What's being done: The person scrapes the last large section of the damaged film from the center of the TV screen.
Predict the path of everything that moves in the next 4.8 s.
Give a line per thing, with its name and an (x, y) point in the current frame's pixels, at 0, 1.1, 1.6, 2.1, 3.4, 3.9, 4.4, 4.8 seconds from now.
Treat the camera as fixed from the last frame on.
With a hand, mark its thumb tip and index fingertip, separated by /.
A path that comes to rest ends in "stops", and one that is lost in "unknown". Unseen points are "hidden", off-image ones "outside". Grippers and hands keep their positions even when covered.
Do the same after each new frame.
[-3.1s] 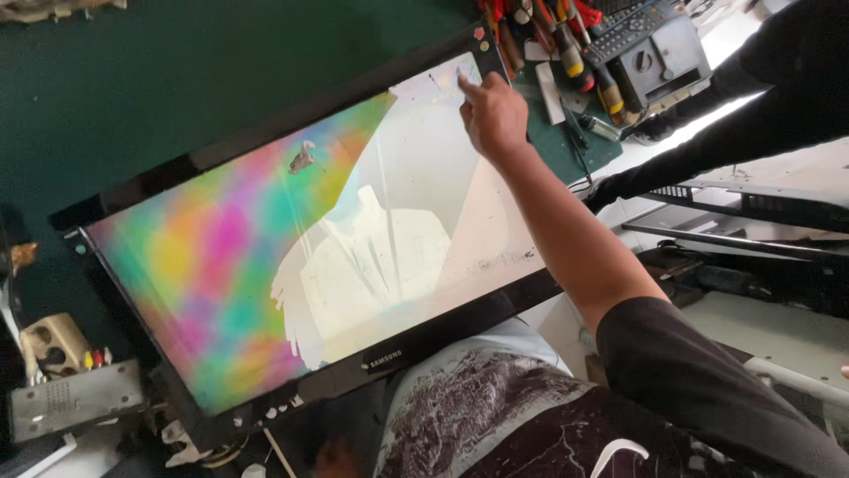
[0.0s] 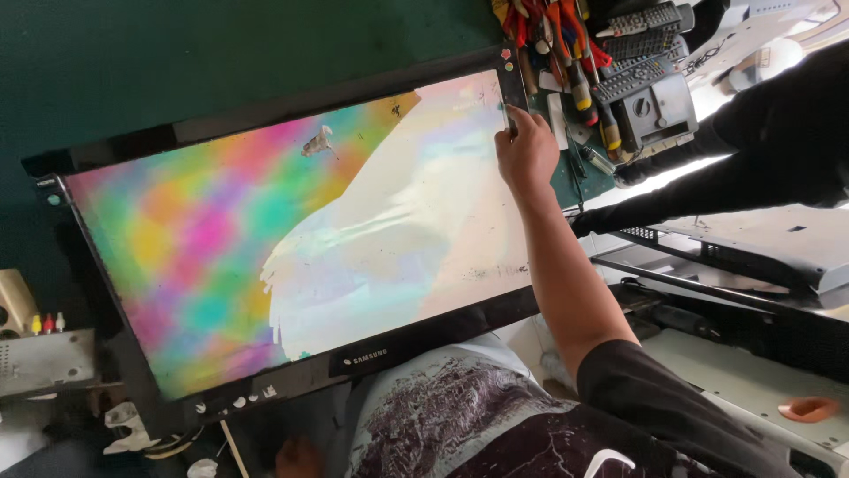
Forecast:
thin metal cutter blade: (505, 116) (459, 102) (474, 112) (487, 108) (467, 116) (487, 106) (493, 98) (478, 117)
left hand: (297, 439)/(302, 443) (317, 465)/outside (320, 462)/(322, 473) (339, 476)/outside (313, 444)/(321, 459) (305, 440)/(309, 446) (304, 432)/(315, 440) (307, 438)/(309, 451)
right hand: (509, 135)/(510, 111) (468, 115)/(467, 97) (474, 126)/(474, 108) (486, 118)/(486, 99) (483, 125)/(473, 109) (495, 120)/(487, 109) (501, 116)/(492, 104) (490, 127)/(484, 115)

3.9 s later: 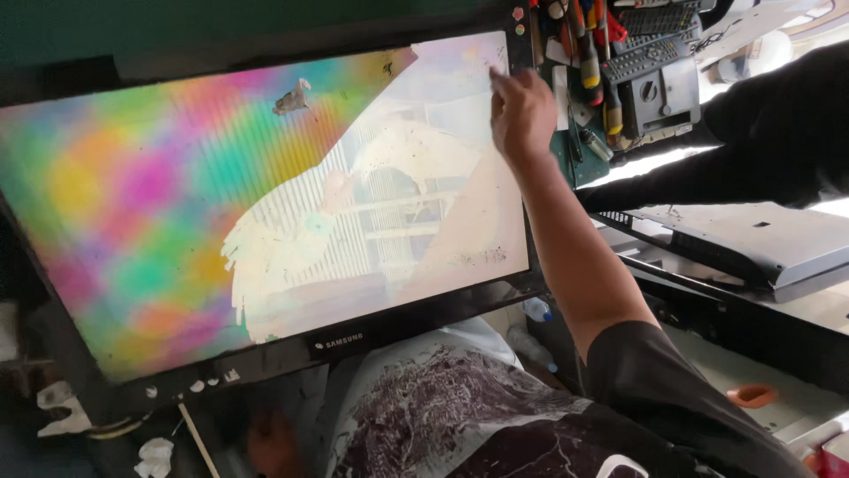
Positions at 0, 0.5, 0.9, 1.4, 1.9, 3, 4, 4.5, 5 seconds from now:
thin metal cutter blade: (492, 76) (500, 67) (480, 88) (485, 68) (472, 91) (398, 105) (480, 141) (436, 170) (429, 145)
left hand: (270, 417)/(273, 422) (269, 409)/(280, 417) (271, 415)/(273, 427) (304, 369)/(299, 390) (386, 319)/(383, 309) (254, 413)/(253, 402) (257, 411)/(253, 391) (254, 419)/(251, 402) (271, 392)/(269, 381)
right hand: (498, 93)/(492, 79) (505, 89)/(497, 74) (493, 100)/(487, 86) (490, 87)/(485, 75) (474, 112)/(465, 103) (401, 122)/(396, 114) (472, 140)/(472, 134) (444, 183)/(437, 176) (428, 162)/(427, 159)

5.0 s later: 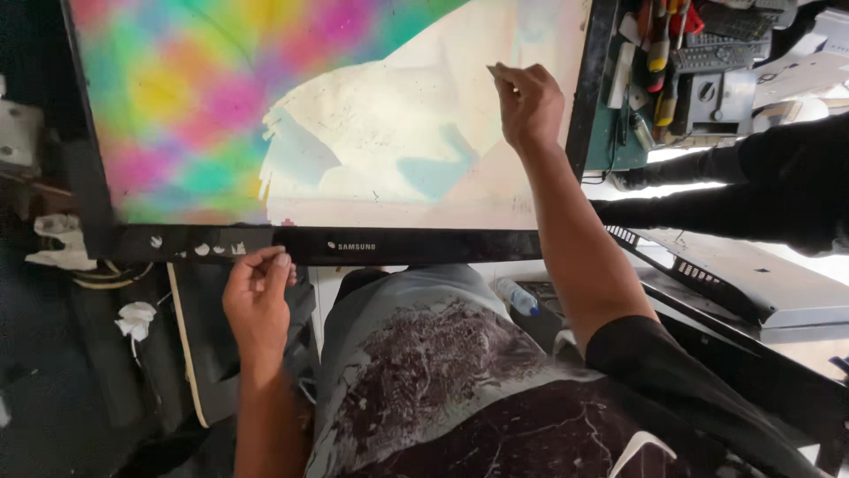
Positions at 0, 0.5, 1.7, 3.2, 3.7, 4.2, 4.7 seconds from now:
thin metal cutter blade: (494, 73) (495, 78) (434, 155) (609, 157) (557, 173) (545, 197) (559, 137)
left hand: (282, 272)/(281, 263) (315, 240)/(312, 232) (293, 264)/(290, 257) (289, 270)/(289, 261) (301, 257)/(300, 250) (304, 256)/(303, 248) (290, 274)/(291, 266)
right hand: (488, 91)/(487, 88) (490, 100)/(485, 100) (448, 162)/(443, 156) (609, 173)/(619, 154) (551, 195)/(558, 186) (544, 212)/(547, 202) (553, 155)/(559, 141)

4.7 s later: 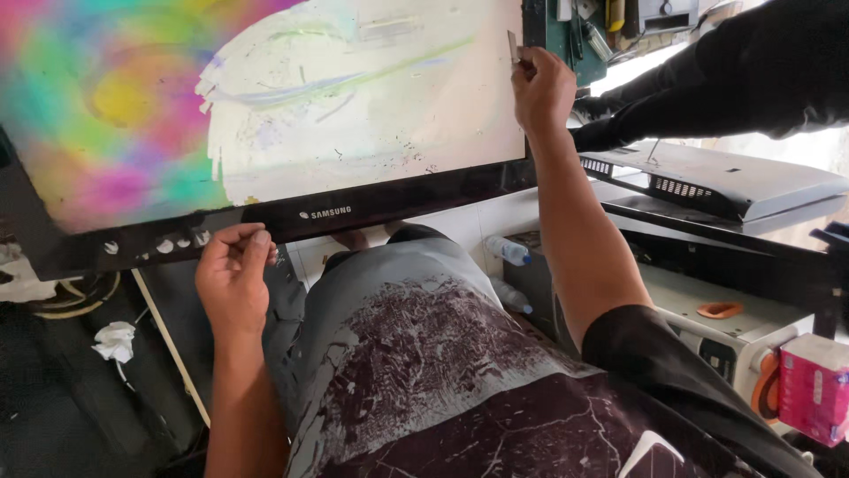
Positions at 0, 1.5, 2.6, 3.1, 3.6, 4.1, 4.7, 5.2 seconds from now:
thin metal cutter blade: (513, 50) (462, 75) (430, 98) (449, 102) (447, 78) (392, 67) outside outside
left hand: (261, 243)/(261, 236) (484, 93)/(429, 84) (435, 89)/(377, 69) (453, 112)/(404, 72) (413, 91)/(415, 87) (397, 90)/(395, 92) (462, 9)/outside outside
right hand: (511, 72)/(514, 55) (483, 101)/(480, 76) (447, 132)/(455, 111) (462, 80)/(471, 49) (467, 61)/(475, 32) (554, 11)/(545, 20) (540, 5)/(546, 3) (536, 19)/(541, 21)

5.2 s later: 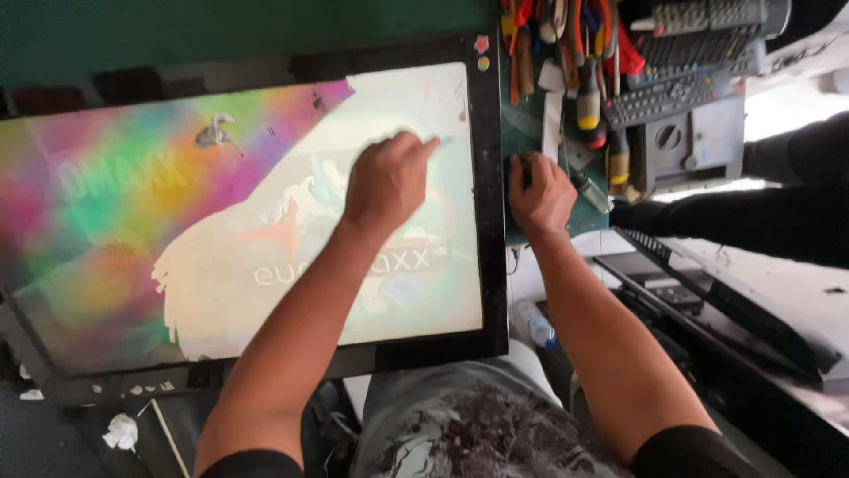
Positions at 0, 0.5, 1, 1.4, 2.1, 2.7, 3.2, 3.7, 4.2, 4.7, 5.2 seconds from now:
thin metal cutter blade: (440, 143) (441, 88) (456, 80) (449, 65) (454, 62) (459, 73) (455, 63) (455, 65) (432, 79) (428, 84) (458, 103)
left hand: (423, 158)/(438, 149) (425, 107)/(432, 106) (428, 94)/(434, 101) (415, 90)/(421, 96) (414, 86)/(414, 94) (420, 89)/(429, 94) (429, 92)/(453, 78) (423, 92)/(443, 87) (418, 110)/(435, 93) (416, 108)/(433, 93) (431, 104)/(442, 111)

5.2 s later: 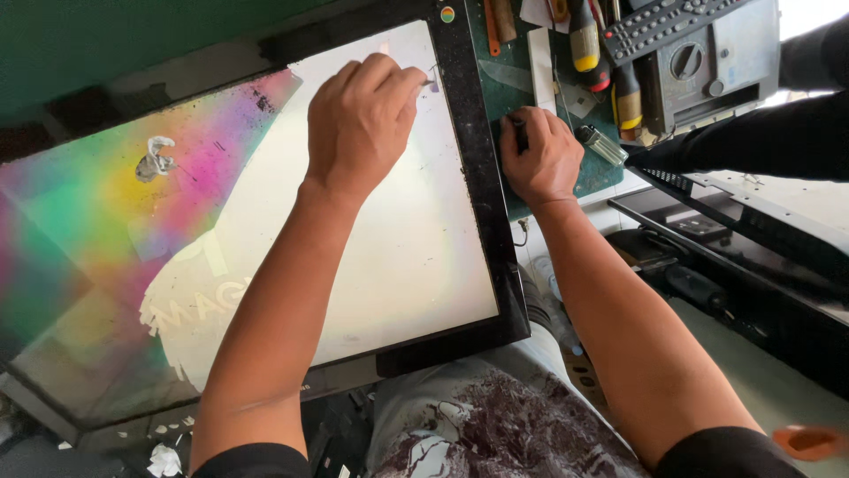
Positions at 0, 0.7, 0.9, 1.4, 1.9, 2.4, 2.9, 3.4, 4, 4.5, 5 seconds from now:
thin metal cutter blade: (427, 82) (425, 58) (438, 103) (421, 67) (427, 79) (437, 93) (422, 58) (431, 88) (425, 82) (405, 45) (416, 30)
left hand: (396, 89)/(410, 96) (402, 79)/(415, 80) (405, 98)/(411, 115) (388, 83)/(399, 98) (396, 93)/(397, 118) (398, 105)/(396, 128) (407, 72)/(415, 66) (415, 98)/(417, 108) (413, 103)/(419, 112) (397, 59)/(405, 57) (402, 44)/(411, 44)

